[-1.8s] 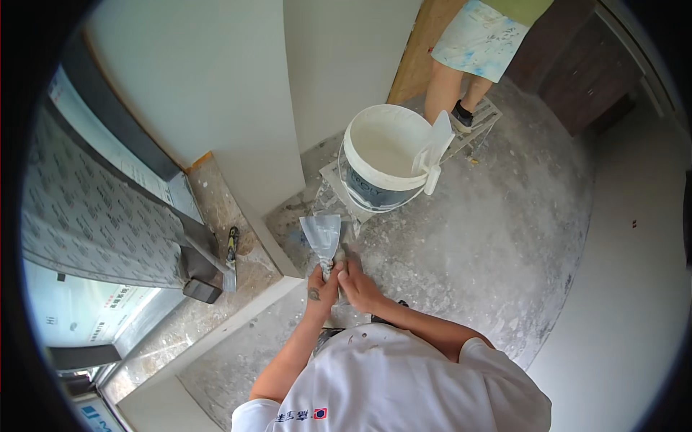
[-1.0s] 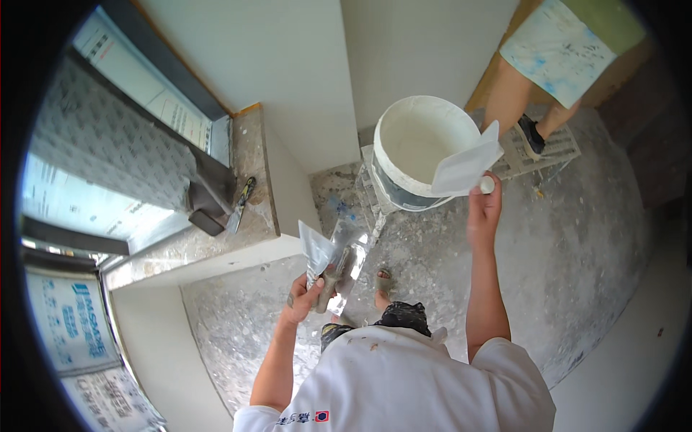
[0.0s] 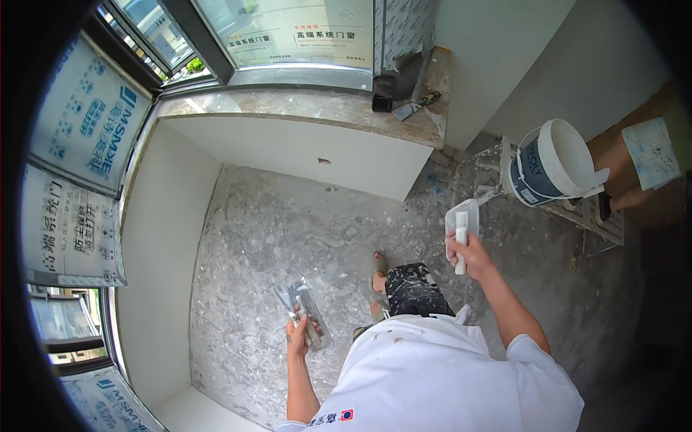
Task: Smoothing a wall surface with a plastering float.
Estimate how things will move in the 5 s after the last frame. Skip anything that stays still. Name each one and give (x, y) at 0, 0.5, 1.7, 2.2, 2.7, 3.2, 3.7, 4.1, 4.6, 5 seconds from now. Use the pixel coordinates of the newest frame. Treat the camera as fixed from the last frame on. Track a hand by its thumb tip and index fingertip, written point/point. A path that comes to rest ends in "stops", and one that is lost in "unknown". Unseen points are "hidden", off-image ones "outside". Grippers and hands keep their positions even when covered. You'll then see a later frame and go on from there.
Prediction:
metal putty knife and steel trowel bunch: (303, 312) (261, 299) (210, 170) (237, 96) (256, 73) stops
translucent plastic float with white handle: (462, 226) (389, 260) (284, 257) (426, 226) (437, 107) (432, 95) (428, 89) (429, 85) (433, 84) (435, 89)
left hand: (305, 317)/(300, 306) (274, 311)/(263, 307) (219, 185)/(212, 176) (239, 103)/(233, 94) (258, 80)/(251, 76) stops
right hand: (449, 242)/(445, 237) (387, 280)/(385, 272) (278, 280)/(278, 273) (417, 221)/(414, 223) (400, 102)/(426, 92) (392, 97)/(422, 84) (387, 96)/(419, 78) (389, 95)/(419, 76) (391, 87)/(422, 73) (393, 88)/(423, 77)

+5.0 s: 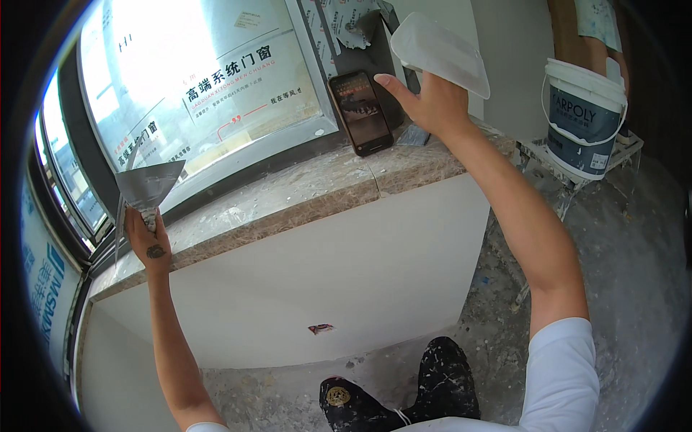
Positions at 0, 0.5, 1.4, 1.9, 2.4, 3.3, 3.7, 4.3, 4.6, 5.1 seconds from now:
translucent plastic float with white handle: (440, 55) (439, 57) (450, 55) stops
right hand: (375, 85)/(410, 49) (393, 70)/(406, 48) (401, 65)/(417, 45) (404, 62)/(422, 43) (406, 59)/(425, 42) (407, 61)/(425, 45) (409, 59)/(427, 44) (408, 59)/(426, 45) (406, 63)/(422, 49) (401, 62)/(418, 52)

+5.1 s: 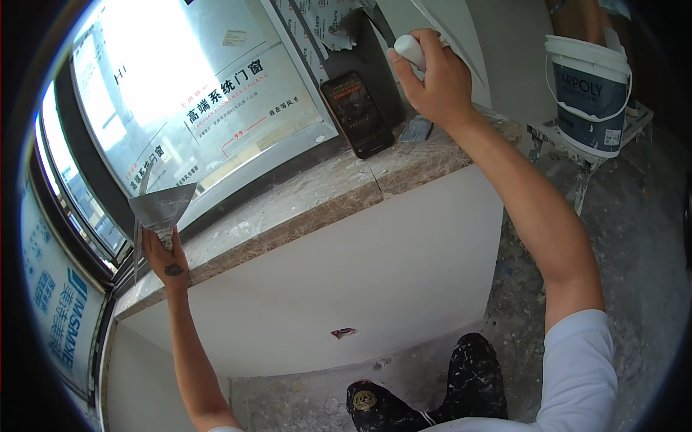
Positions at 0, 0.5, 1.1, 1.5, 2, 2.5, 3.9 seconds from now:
metal putty knife and steel trowel bunch: (160, 211) (160, 211) (159, 212) (159, 212) (159, 212) (158, 213) (147, 205)
translucent plastic float with white handle: (443, 40) (445, 39) (446, 38) (448, 36) (448, 38) (452, 41) (498, 197)
right hand: (389, 57)/(406, 44) (394, 55)/(411, 42) (395, 55)/(412, 41) (396, 54)/(413, 42) (397, 52)/(415, 40) (398, 53)/(417, 42) (497, 211)/(505, 208)

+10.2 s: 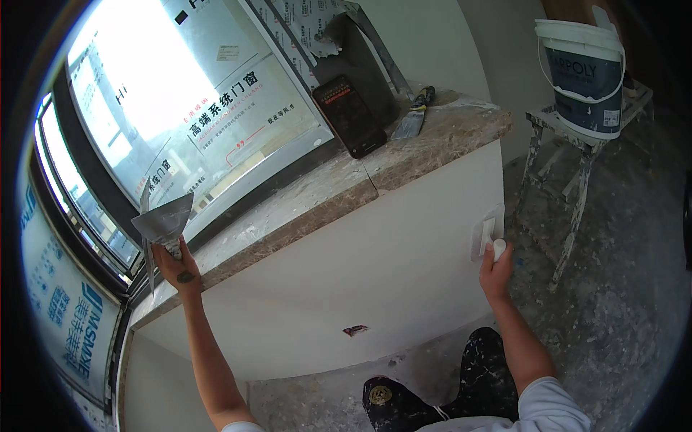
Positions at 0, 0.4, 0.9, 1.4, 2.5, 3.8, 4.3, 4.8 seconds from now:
translucent plastic float with white handle: (489, 233) (488, 232) (489, 232) (488, 232) (441, 203) (354, 221) (480, 162) (323, 240)
right hand: (488, 246)/(497, 241) (489, 245)/(498, 240) (489, 244)/(498, 239) (489, 244)/(498, 240) (440, 231)/(451, 225) (372, 243)/(368, 236) (494, 186)/(489, 167) (332, 266)/(327, 255)

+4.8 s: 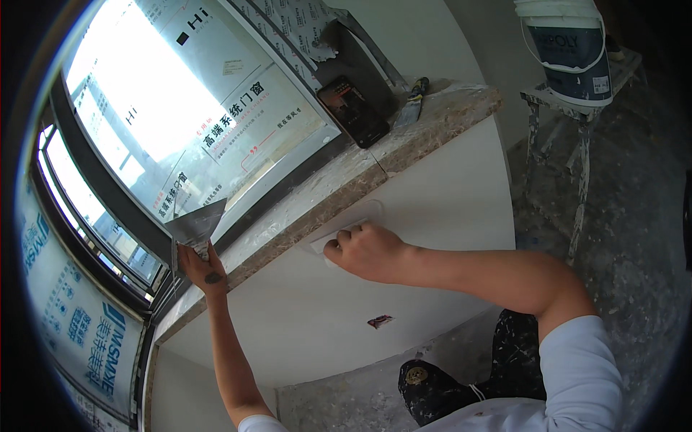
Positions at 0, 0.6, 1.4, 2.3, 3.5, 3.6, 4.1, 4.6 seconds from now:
metal putty knife and steel trowel bunch: (194, 229) (191, 228) (187, 226) (179, 226) (191, 225) (191, 227) (197, 220) (197, 220)
translucent plastic float with white handle: (341, 230) (424, 231) (453, 242) (487, 213) (411, 257) (428, 247) (296, 260) (353, 269)
right hand: (351, 254)/(346, 244) (420, 263)/(425, 243) (451, 266)/(457, 249) (485, 237)/(492, 231) (422, 280)/(421, 260) (438, 273)/(436, 251) (306, 288)/(306, 268) (356, 302)/(354, 279)

